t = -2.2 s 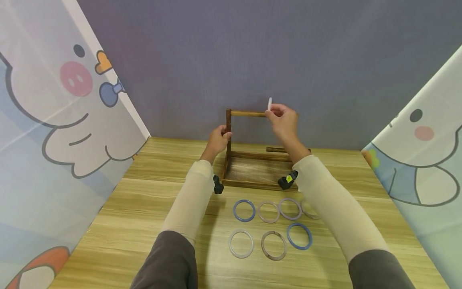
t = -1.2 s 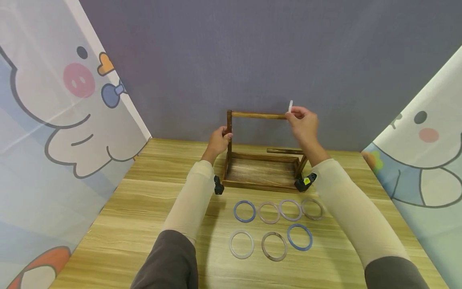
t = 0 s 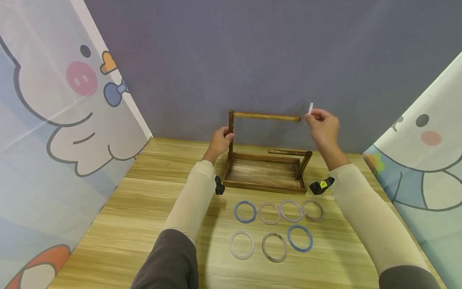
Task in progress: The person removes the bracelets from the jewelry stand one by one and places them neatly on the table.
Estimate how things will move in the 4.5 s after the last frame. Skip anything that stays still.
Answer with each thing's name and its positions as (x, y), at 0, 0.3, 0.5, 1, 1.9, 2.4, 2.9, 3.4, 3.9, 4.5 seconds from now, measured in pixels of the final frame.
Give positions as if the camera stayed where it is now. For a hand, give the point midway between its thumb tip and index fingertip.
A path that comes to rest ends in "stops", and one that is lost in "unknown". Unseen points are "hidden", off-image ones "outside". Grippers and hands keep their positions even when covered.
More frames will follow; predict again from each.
white bracelet: (310, 112) (314, 114) (317, 118) (321, 127) (319, 168) (316, 191) (316, 210) (317, 227) (323, 236) (325, 243)
right hand: (310, 112) (314, 114) (317, 117) (321, 128) (319, 176) (315, 204) (317, 224) (317, 243) (323, 251) (326, 263)

